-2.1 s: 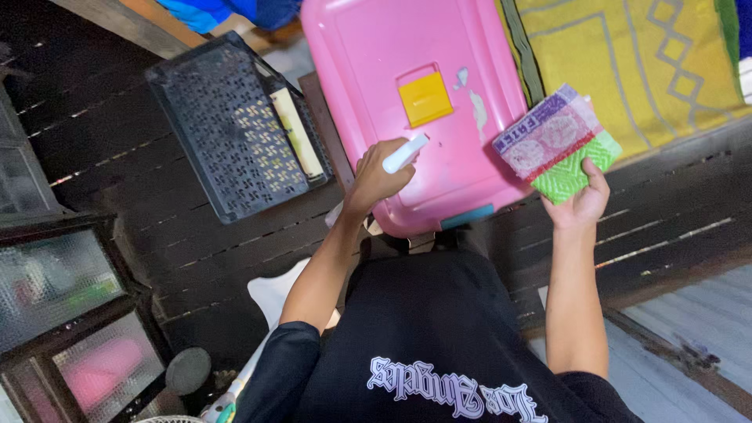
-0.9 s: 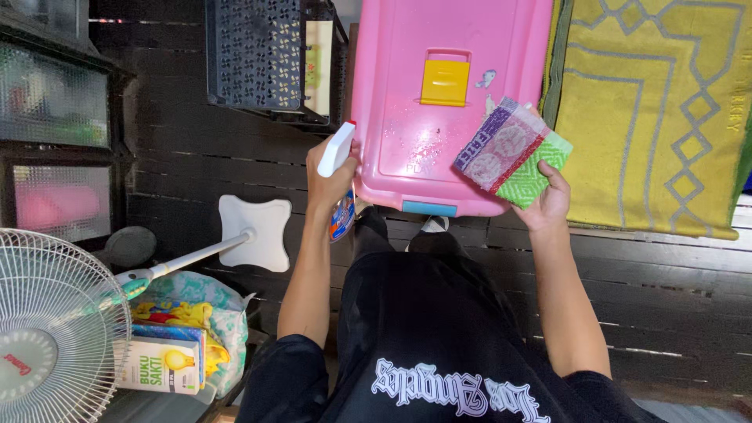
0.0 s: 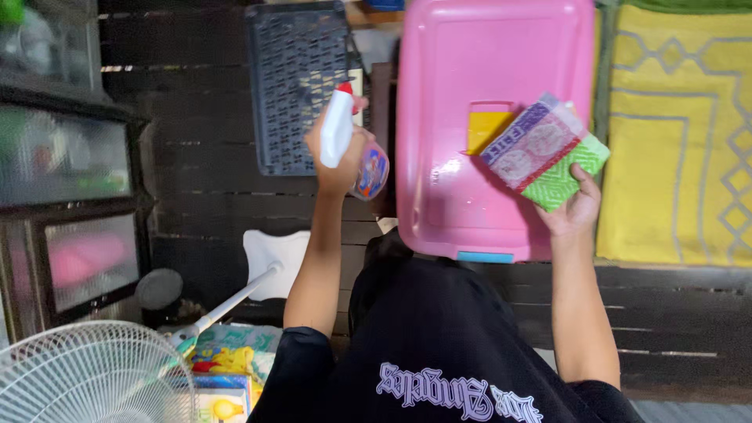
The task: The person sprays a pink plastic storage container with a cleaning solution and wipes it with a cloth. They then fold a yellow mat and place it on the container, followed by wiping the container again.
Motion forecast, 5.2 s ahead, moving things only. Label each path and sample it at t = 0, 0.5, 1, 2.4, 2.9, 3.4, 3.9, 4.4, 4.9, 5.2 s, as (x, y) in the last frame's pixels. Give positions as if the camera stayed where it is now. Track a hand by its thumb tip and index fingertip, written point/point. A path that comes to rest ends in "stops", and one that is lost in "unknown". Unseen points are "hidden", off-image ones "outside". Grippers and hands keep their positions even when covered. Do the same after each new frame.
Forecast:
spray bottle with white and red trigger head: (356, 153) (296, 137) (305, 129) (320, 111) stops
purple and green patterned cloth: (545, 153) (482, 142) (540, 152) (547, 179) (549, 206) (501, 206) (491, 195) (552, 196) (559, 163) (566, 144)
left hand: (359, 131)/(358, 101) (306, 118)/(287, 96) (328, 136)/(263, 121) (395, 182)/(398, 174) (384, 168)/(393, 166) (382, 166)/(392, 165) (384, 164)/(396, 165) (396, 157)/(407, 156) (387, 139)/(398, 142) (390, 136)/(401, 137)
right hand: (575, 166)/(566, 141) (507, 149)/(495, 130) (544, 159)/(541, 144) (536, 223)/(537, 183) (530, 233)/(536, 207) (490, 233)/(494, 208) (479, 222)/(491, 195) (518, 221)/(551, 195) (532, 195)/(551, 164) (532, 177)/(558, 141)

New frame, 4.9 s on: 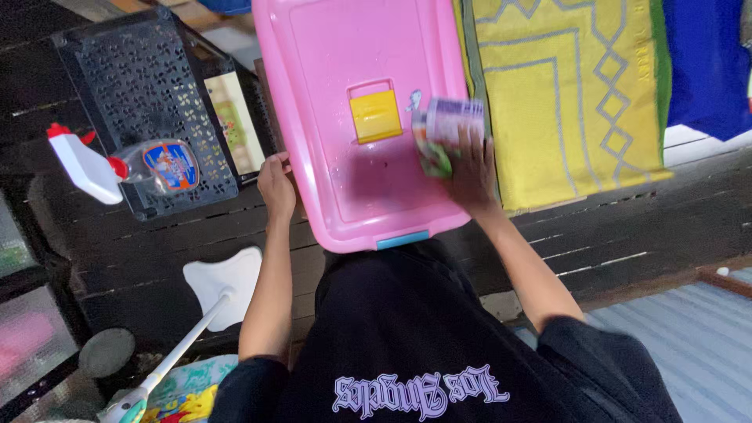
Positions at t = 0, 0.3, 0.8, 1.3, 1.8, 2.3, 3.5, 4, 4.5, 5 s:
purple and green patterned cloth: (448, 135) (449, 115) (448, 105) (425, 48) outside outside (446, 179) (420, 187) (368, 206) (369, 204)
left hand: (272, 158)/(288, 156) (274, 153)/(288, 151) (297, 142)/(293, 127) (295, 137)/(289, 124) (292, 133)/(285, 119) (289, 130)/(283, 117) (298, 157)/(294, 144) (302, 174)/(299, 160) stops
right hand: (434, 173)/(440, 139) (428, 155)/(440, 115) (436, 139)/(441, 106) (413, 89)/(418, 49) (411, 43)/(413, 10) (411, 48)/(418, 6) (434, 216)/(439, 181) (417, 218)/(414, 188) (376, 237)/(364, 206) (377, 245)/(363, 205)

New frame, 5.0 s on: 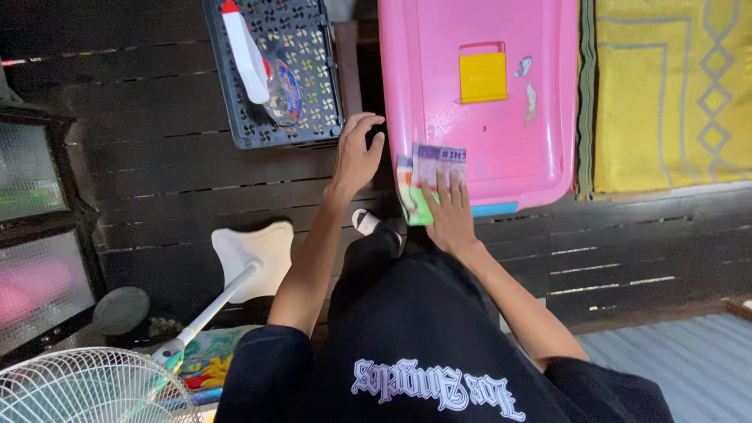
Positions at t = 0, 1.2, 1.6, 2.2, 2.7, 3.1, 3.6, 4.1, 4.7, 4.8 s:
purple and green patterned cloth: (431, 181) (442, 72) (447, 28) (443, 46) outside outside outside (417, 6) (447, 142) (466, 112)
left hand: (380, 134)/(380, 119) (376, 116)/(370, 100) (381, 109)/(379, 94) (384, 104)/(379, 88) (384, 101)/(378, 87) (384, 97)/(380, 81) (381, 100)/(376, 85) (379, 103)/(375, 90) (381, 107)/(378, 94) (382, 111)/(379, 101)
right hand: (430, 225)/(426, 181) (433, 117)/(433, 75) (438, 77)/(439, 34) (446, 96)/(440, 48) (510, 55)/(528, 7) (427, 41)/(427, 5) (505, 39)/outside (405, 63)/(400, 16) (453, 178)/(436, 144) (459, 150)/(456, 114)

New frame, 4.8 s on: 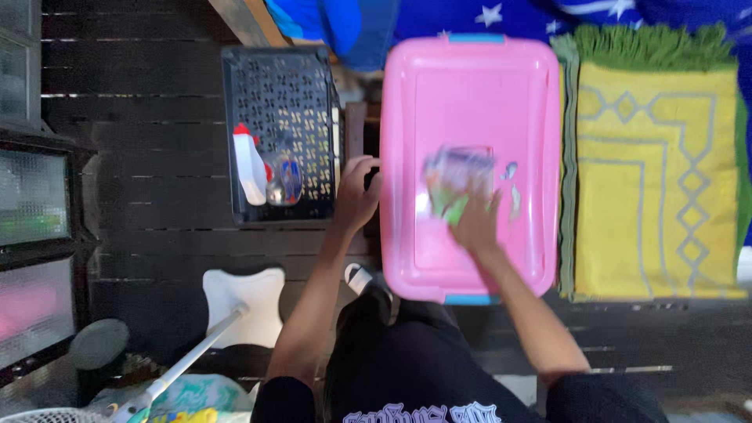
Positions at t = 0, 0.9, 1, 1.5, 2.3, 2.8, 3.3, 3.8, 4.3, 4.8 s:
purple and green patterned cloth: (458, 182) (452, 242) (498, 247) (409, 253) (422, 226) (400, 150) (406, 123) (493, 77) (497, 160) (488, 256)
left hand: (379, 174)/(378, 164) (392, 194)/(395, 182) (391, 196)/(395, 182) (387, 195)/(390, 182) (385, 194)/(385, 182) (375, 176)/(375, 165) (374, 147)/(373, 137) (372, 140)/(371, 130) (382, 162)/(382, 151) (386, 208)/(387, 196)
right hand: (448, 216)/(449, 183) (438, 273)/(443, 241) (477, 269)/(487, 241) (393, 287)/(396, 253) (406, 263)/(412, 224) (381, 187)/(383, 150) (394, 163)/(389, 125) (473, 112)/(480, 80) (480, 196)/(495, 165) (470, 291)/(481, 257)

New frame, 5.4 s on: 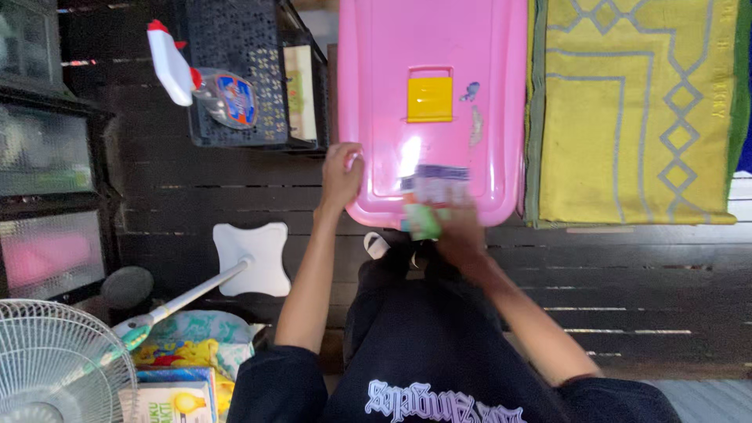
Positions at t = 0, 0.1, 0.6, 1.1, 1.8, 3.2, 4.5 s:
purple and green patterned cloth: (435, 199) (467, 196) (408, 186) (469, 167) (450, 66) (422, 55) (453, 199)
left hand: (358, 156)/(359, 146) (354, 156)/(355, 143) (374, 168)/(372, 157) (366, 153)/(366, 142) (358, 111)/(358, 102) (349, 110)/(347, 96) (367, 166)/(365, 154)
right hand: (425, 222)/(427, 194) (453, 227)/(464, 195) (404, 225)/(393, 191) (455, 204)/(457, 168) (430, 101)/(439, 62) (409, 98)/(411, 56) (454, 233)/(441, 201)

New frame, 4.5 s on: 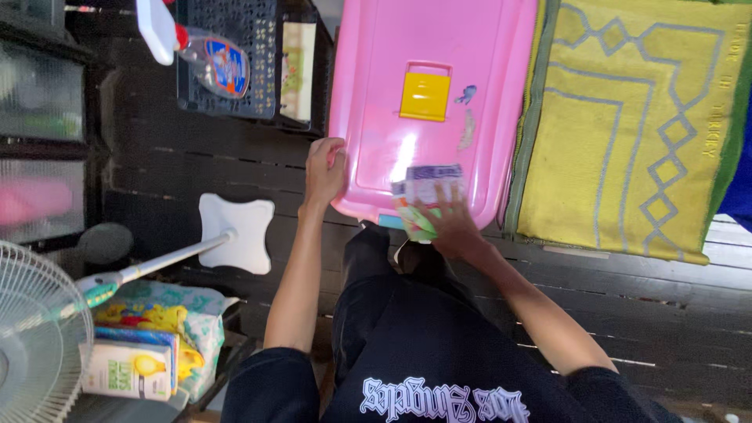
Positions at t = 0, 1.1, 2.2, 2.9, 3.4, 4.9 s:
purple and green patterned cloth: (428, 201) (379, 203) (391, 130) (375, 76) outside (359, 174)
left hand: (341, 152)/(341, 141) (321, 136)/(343, 138) (322, 103)/(341, 112) (318, 87)/(338, 91) (318, 64)/(343, 74) (315, 87)/(340, 104)
right hand: (423, 235)/(414, 200) (373, 238)/(371, 200) (362, 158)/(377, 123) (355, 122)/(357, 75) (408, 47)/outside (339, 198)/(354, 170)

